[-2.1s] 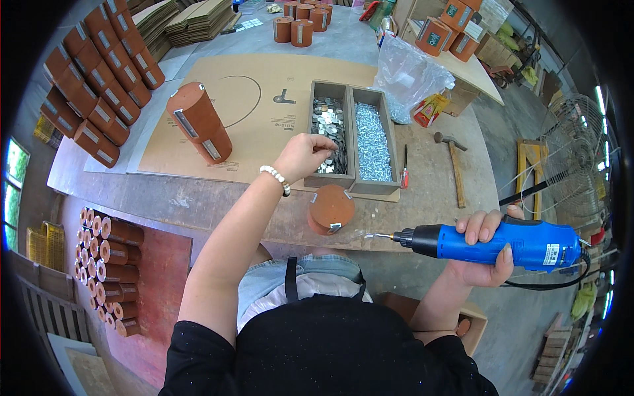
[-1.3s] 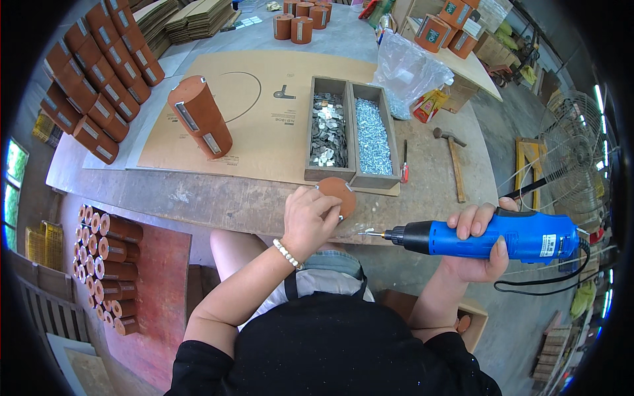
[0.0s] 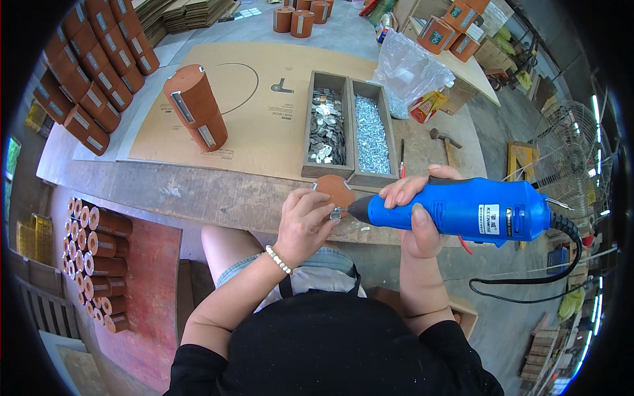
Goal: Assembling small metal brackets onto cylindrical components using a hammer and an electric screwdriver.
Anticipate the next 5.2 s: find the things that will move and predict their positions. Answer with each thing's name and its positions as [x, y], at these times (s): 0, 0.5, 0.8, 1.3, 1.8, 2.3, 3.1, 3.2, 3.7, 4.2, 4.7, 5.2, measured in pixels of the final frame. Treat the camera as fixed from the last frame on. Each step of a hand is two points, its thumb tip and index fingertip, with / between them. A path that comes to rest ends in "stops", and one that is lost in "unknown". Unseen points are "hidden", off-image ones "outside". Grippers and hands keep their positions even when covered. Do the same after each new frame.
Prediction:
blue electric screwdriver: [452, 210] [447, 210] [440, 206] [435, 195] [435, 193] [430, 180] [413, 167] [413, 168] [413, 142] [402, 145] [409, 181] [374, 180]
brown cylinder with metal brackets: [333, 195] [333, 194] [332, 194] [333, 195] [335, 195] [337, 197] [336, 195] [337, 194] [330, 193] [331, 192] [335, 198] [342, 209]
small flat metal plate: [336, 213] [336, 214] [335, 215] [335, 213] [338, 209] [341, 215] [340, 213] [341, 212] [337, 211] [337, 212] [340, 215] [351, 227]
left hand: [332, 222]/[332, 207] [333, 222]/[333, 207] [335, 222]/[334, 208] [338, 214]/[335, 205] [339, 214]/[337, 208] [343, 226]/[338, 210] [342, 223]/[337, 207] [343, 223]/[338, 207] [341, 220]/[334, 205] [336, 222]/[334, 201] [337, 227]/[331, 195] [340, 231]/[318, 188]
right hand: [410, 207]/[438, 162] [392, 212]/[423, 163] [381, 208]/[412, 161] [375, 202]/[400, 152] [369, 202]/[395, 155] [379, 191]/[399, 151] [373, 186]/[387, 138] [367, 187]/[386, 140] [363, 167]/[378, 130] [338, 173]/[362, 128] [365, 193]/[401, 146] [371, 199]/[405, 130]

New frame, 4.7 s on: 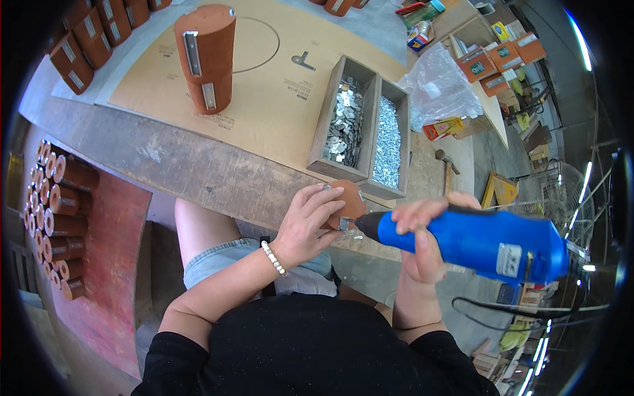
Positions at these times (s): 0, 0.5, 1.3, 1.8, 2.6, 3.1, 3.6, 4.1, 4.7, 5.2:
blue electric screwdriver: [464, 238] [428, 223] [422, 219] [473, 286] [451, 251] [413, 182] [423, 177] stops
wooden-handled hammer: [448, 178] [448, 178] [448, 178] [448, 178] [448, 178] [448, 178] [444, 188] [448, 192] [469, 258] [451, 304]
brown cylinder with metal brackets: [343, 203] [344, 213] [344, 209] [337, 207] [337, 207] [337, 207] [316, 196] [315, 195] [329, 195] [314, 195]
small flat metal plate: [345, 224] [352, 237] [351, 230] [345, 223] [345, 223] hidden hidden hidden hidden hidden
left hand: [337, 234]/[342, 202] [335, 236]/[325, 186] [335, 233]/[327, 183] [349, 275]/[352, 247] [332, 284]/[333, 275] [310, 229]/[298, 178] [309, 219]/[287, 168] [310, 217]/[292, 171] [320, 216]/[307, 168] [305, 214]/[294, 169]
right hand: [411, 231]/[458, 193] [421, 244]/[475, 185] [396, 252]/[457, 185] [476, 275]/[490, 235] [441, 231]/[438, 224] [399, 173]/[407, 170] [434, 192]/[431, 192] [444, 192]/[440, 194] [463, 253]/[459, 254] [426, 320]/[420, 309]

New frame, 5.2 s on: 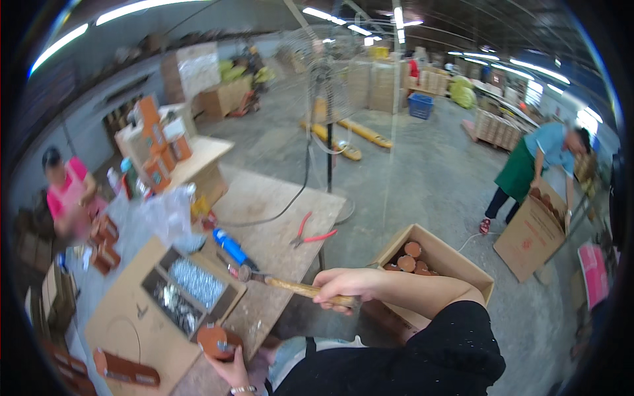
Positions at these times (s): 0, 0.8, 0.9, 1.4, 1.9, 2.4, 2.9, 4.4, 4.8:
wooden-handled hammer: [287, 285] [248, 310] [249, 303] [248, 311] [249, 302] [250, 325] [251, 322] [268, 249] [287, 245]
brown cylinder with metal brackets: [219, 343] [223, 333] [222, 332] [224, 331] [224, 330] [224, 332] [224, 331] [215, 333] [209, 336]
small flat metal plate: hidden [233, 333] [232, 333] [234, 332] [234, 332] hidden hidden [226, 337] [220, 340]
left hand: [240, 350]/[203, 346] [247, 340]/[208, 335] [247, 340]/[208, 334] [248, 340]/[210, 334] [249, 340]/[210, 333] [248, 341]/[210, 334] [248, 341]/[211, 334] [244, 344]/[215, 334] [234, 344]/[214, 338]
right hand: [315, 299]/[313, 297] [294, 321]/[271, 304] [292, 318]/[270, 300] [292, 324]/[265, 307] [294, 319]/[267, 301] [295, 324]/[271, 308] [296, 326]/[270, 309] [298, 277]/[286, 250] [309, 267]/[303, 245]

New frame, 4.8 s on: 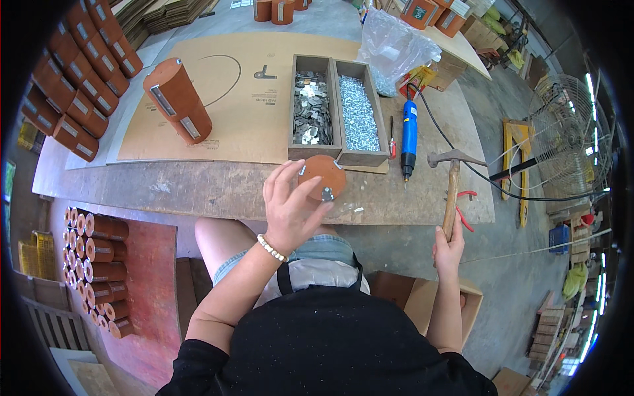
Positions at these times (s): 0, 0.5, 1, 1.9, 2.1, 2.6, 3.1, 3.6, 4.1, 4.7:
wooden-handled hammer: [452, 195] [454, 189] [386, 213] [351, 220] [394, 203] [458, 195] [448, 177] [451, 160] [446, 163] [448, 144]
brown cylinder with metal brackets: [322, 178] [321, 180] [320, 179] [322, 180] [325, 178] [327, 179] [324, 178] [318, 182] [312, 181] [303, 184]
small flat metal plate: [327, 194] [325, 196] [327, 192] [329, 192] [329, 192] [332, 193] [329, 194] [318, 198] [310, 196] hidden
left hand: [325, 208]/[320, 184] [325, 213]/[320, 182] [332, 204]/[300, 152] [334, 202]/[301, 151] [333, 204]/[305, 155] [335, 203]/[325, 192] [332, 205]/[323, 189] [321, 209]/[319, 181] [314, 210]/[304, 197] [310, 201]/[295, 150]
right hand: [438, 228]/[454, 209] [439, 219]/[451, 202] [404, 250]/[417, 220] [387, 256]/[392, 230] [407, 245]/[417, 221] [449, 221]/[452, 213] [444, 198]/[445, 198] [445, 169]/[444, 176] [444, 165]/[445, 173] [398, 135]/[416, 141]

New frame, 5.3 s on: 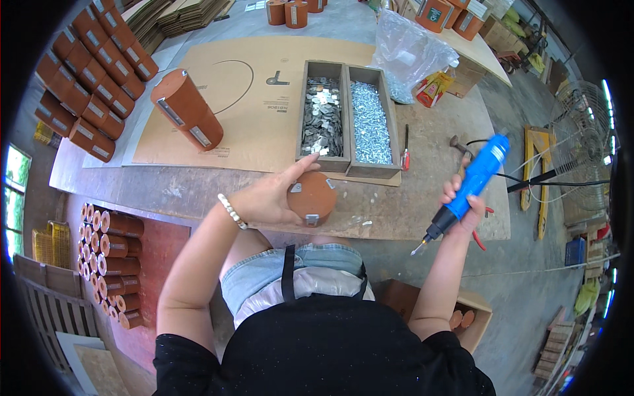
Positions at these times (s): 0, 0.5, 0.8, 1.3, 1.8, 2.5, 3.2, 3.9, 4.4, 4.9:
blue electric screwdriver: [469, 188] [484, 197] [530, 204] [518, 199] [511, 208] [569, 218] [558, 264] hidden hidden [579, 328]
wooden-handled hammer: [462, 164] [462, 164] [462, 164] [462, 164] [459, 167] [449, 158] [438, 158] stops
left hand: [303, 220]/[317, 153] [367, 161]/[376, 117] [362, 181]/[372, 144] [426, 222]/[430, 210] [437, 200]/[435, 202] [441, 197]/[431, 185] [397, 132]/[396, 128] [363, 138]/[362, 139] [367, 138]/[367, 138] [370, 150]/[374, 145]
right hand: [467, 196]/[461, 162] [454, 202]/[443, 184] [500, 209]/[488, 183] [471, 206]/[464, 178] [462, 229]/[456, 202] [534, 253]/[543, 208] [541, 290]/[558, 244] [523, 312]/[550, 256] [521, 318]/[552, 263] [543, 286]/[568, 229]

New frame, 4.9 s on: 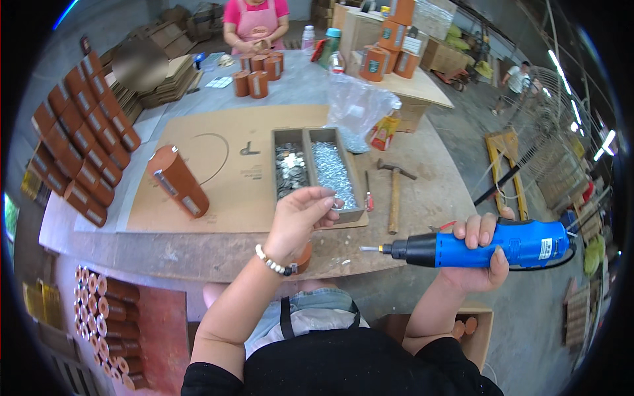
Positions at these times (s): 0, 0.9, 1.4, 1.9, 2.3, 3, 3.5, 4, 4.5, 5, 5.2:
blue electric screwdriver: [479, 247] [407, 267] [410, 272] [406, 288] [436, 267] [459, 271] [445, 265] [411, 257] [366, 248] [354, 240] [351, 238]
brown cylinder with metal brackets: [301, 257] [301, 257] [301, 257] [301, 257] [301, 257] [301, 257] [301, 257] [294, 247] stops
small silver screw: [337, 202] [292, 253] [296, 258] [304, 266] [316, 256] [344, 249] [329, 255] [296, 265] [272, 260] hidden hidden
left hand: [328, 199]/[331, 195] [277, 252]/[284, 247] [283, 256]/[285, 252] [293, 266]/[288, 267] [300, 208]/[303, 199] [292, 200]/[293, 194] [291, 255]/[292, 251] [292, 272]/[292, 259] stops
right hand: [497, 254]/[506, 202] [414, 281]/[441, 210] [413, 289]/[444, 218] [404, 320]/[450, 255] [459, 286]/[486, 224] [477, 287]/[505, 230] [461, 280]/[484, 219] [416, 272]/[436, 205] [338, 260]/[362, 202] [316, 256]/[337, 204] [310, 254]/[328, 202]

